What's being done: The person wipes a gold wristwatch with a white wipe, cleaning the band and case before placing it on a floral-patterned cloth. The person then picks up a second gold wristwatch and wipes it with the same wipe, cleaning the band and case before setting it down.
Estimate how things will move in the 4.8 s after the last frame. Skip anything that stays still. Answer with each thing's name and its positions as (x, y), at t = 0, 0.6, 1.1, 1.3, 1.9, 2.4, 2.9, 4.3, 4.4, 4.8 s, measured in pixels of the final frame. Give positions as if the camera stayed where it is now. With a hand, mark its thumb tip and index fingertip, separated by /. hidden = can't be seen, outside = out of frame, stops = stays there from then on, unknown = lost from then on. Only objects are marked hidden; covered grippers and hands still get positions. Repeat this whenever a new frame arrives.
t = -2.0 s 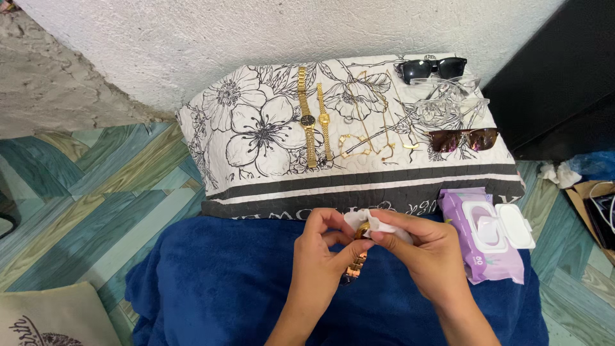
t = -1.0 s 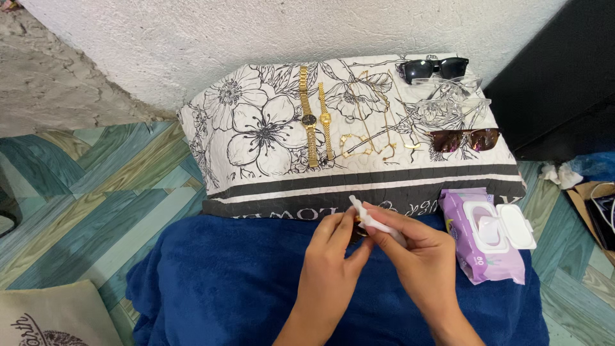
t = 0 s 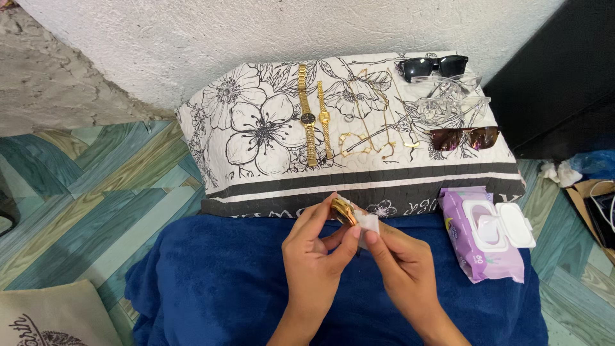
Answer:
chunky gold wristwatch: (344, 212) (333, 211) (314, 205) (311, 204) (306, 207) (312, 205) (309, 210) (324, 205) (327, 204) (334, 223)
white wipe: (366, 227) (358, 238) (344, 230) (340, 236) (340, 254) (342, 245) (382, 235) (342, 252) (342, 249) (341, 219)
left hand: (357, 229)/(339, 192) (324, 215)/(328, 187) (291, 202)/(325, 180) (290, 199)/(325, 178) (282, 197)/(318, 178) (293, 202)/(329, 184) (284, 201)/(320, 180) (300, 208)/(338, 185) (302, 209)/(342, 189) (311, 218)/(349, 201)
right hand: (370, 236)/(359, 218) (360, 247)/(355, 226) (346, 262)/(341, 232) (345, 269)/(337, 240) (347, 286)/(332, 259) (343, 277)/(331, 253) (406, 241)/(384, 228) (344, 285)/(333, 252) (343, 283)/(331, 248) (339, 260)/(329, 214)

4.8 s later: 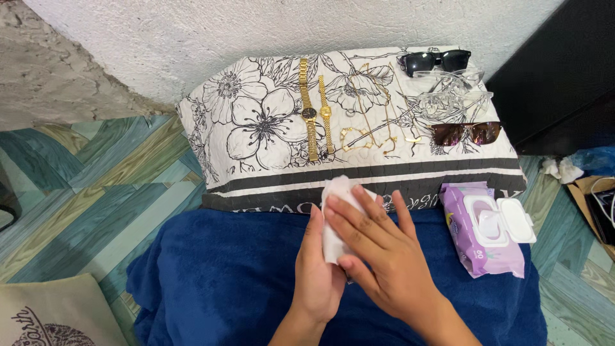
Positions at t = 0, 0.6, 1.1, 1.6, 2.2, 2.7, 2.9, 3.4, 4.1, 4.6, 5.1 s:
chunky gold wristwatch: (334, 219) (343, 246) (324, 204) (352, 264) (352, 281) (346, 278) (350, 280) (368, 282) (356, 239) (346, 207) (326, 206)
white wipe: (341, 215) (345, 207) (340, 211) (351, 224) (363, 242) (352, 241) (351, 242) (362, 246) (356, 237) (345, 245) (342, 247)
left hand: (311, 214)/(350, 197) (315, 214)/(344, 204) (310, 208)/(348, 190) (340, 232)/(363, 229) (365, 258)/(369, 224) (328, 231)/(351, 223) (323, 226)/(350, 220) (333, 225)/(373, 229) (323, 216)/(369, 212) (310, 207)/(368, 208) (295, 200)/(341, 186)
right hand: (340, 257)/(330, 211) (352, 240)/(348, 196) (344, 256)/(339, 215) (355, 246)/(352, 205) (393, 270)/(364, 243) (375, 270)/(344, 240) (374, 273)/(350, 245) (371, 264)/(368, 240) (376, 259)/(354, 237) (369, 270)/(342, 249) (360, 293)/(343, 266)

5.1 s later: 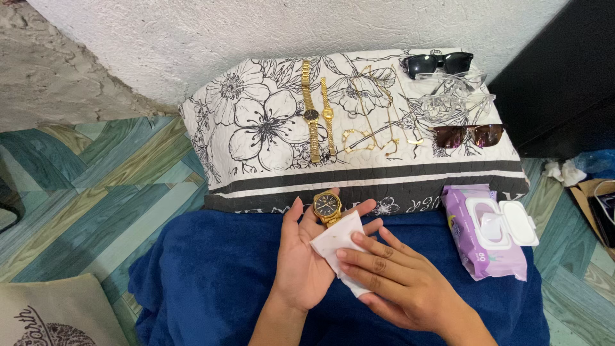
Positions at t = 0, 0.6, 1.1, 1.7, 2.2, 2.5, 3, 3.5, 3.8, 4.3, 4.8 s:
chunky gold wristwatch: (328, 207) (336, 205) (341, 219) (346, 235) (350, 241) (353, 245) (358, 251) (339, 227) (335, 221) (336, 219) (325, 229)
white wipe: (343, 248) (343, 237) (340, 221) (353, 219) (347, 223) (342, 219) (347, 214) (379, 220) (382, 264) (367, 270) (360, 266)
left hand: (296, 201)/(342, 187) (307, 207)/(348, 187) (314, 221)/(352, 206) (320, 219)/(357, 202) (318, 219)/(358, 208) (326, 223)/(360, 214) (327, 221)/(365, 216) (318, 212)/(350, 202) (316, 210)/(341, 194) (319, 212)/(338, 191) (299, 199)/(292, 173)
right hand: (360, 294)/(344, 267) (356, 281)/(343, 246) (348, 269)/(337, 228) (361, 258)/(353, 214) (356, 272)/(344, 233) (351, 269)/(341, 230) (362, 237)/(357, 217) (393, 220)/(384, 210) (377, 227)/(366, 224) (350, 241)/(341, 230) (344, 240)/(335, 237)

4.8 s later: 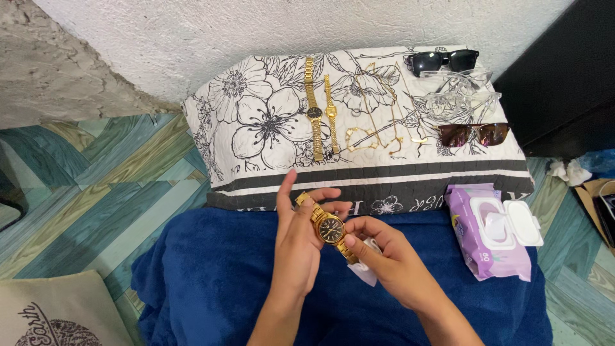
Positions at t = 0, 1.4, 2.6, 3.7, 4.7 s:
chunky gold wristwatch: (330, 229) (290, 137) (279, 105) stops
white wipe: (365, 266) (311, 191) hidden (314, 181) (349, 235)
left hand: (303, 198)/(296, 171) (277, 110)/(288, 110) (282, 83)/(283, 80) (294, 144)/(303, 139) (326, 203)/(339, 199)
right hand: (349, 239)/(340, 236) (298, 162)/(299, 153) (277, 121)/(284, 126) (299, 159)/(306, 166) (331, 217)/(331, 219)

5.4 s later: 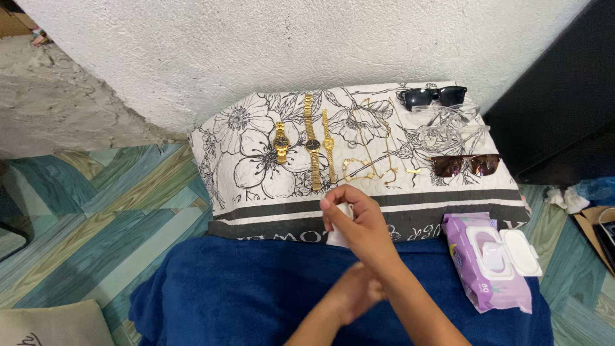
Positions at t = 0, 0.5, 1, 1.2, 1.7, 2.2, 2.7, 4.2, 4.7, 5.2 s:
gold wristwatch with long band and black dial: (312, 144) (312, 144) (312, 144) (312, 144) (312, 144) (313, 149) (314, 169) (345, 177) (346, 198) (346, 221)
white wipe: (339, 227) (336, 228) (354, 228) (343, 215) hidden hidden hidden (378, 172) (341, 190) (348, 193)
left hand: (381, 258)/(395, 264) (413, 293)/(425, 304) (347, 233)/(363, 239) (321, 214)/(329, 212) (300, 194)/(311, 186) (293, 180)/(301, 172) (292, 171)/(306, 169) (327, 166)/(350, 163) (318, 175)/(341, 168) (317, 182)/(345, 171)
right hand: (324, 204)/(324, 209) (318, 204)/(320, 207) (338, 204)/(338, 208) (338, 200)/(339, 191) (310, 184)/(327, 183) (311, 191)/(328, 190) (315, 211)/(326, 210) (372, 176)/(373, 162) (341, 215)/(330, 180) (353, 220)/(345, 183)

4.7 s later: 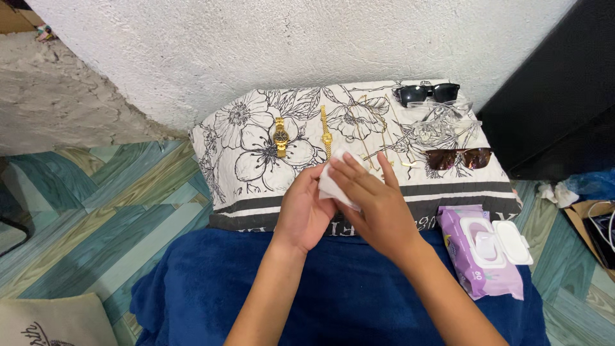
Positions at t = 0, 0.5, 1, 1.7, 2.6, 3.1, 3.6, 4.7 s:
gold wristwatch with long band and black dial: (344, 190) (344, 211) (346, 218) (348, 228) (336, 168) stops
white wipe: (339, 180) (346, 183) (341, 185) (342, 190) (340, 196) (337, 220) (341, 195) (338, 207)
left hand: (317, 166)/(339, 159) (316, 172)/(343, 162) (313, 172)/(340, 161) (313, 172)/(344, 166) (301, 165)/(345, 159) (295, 163)/(336, 157) (309, 175)/(345, 164) (295, 170)/(335, 153)
right hand: (339, 204)/(329, 169) (351, 208)/(343, 173) (336, 217)/(333, 175) (350, 213)/(346, 174) (343, 230)/(332, 191) (343, 251)/(335, 213) (347, 222)/(341, 183) (343, 241)/(337, 202)

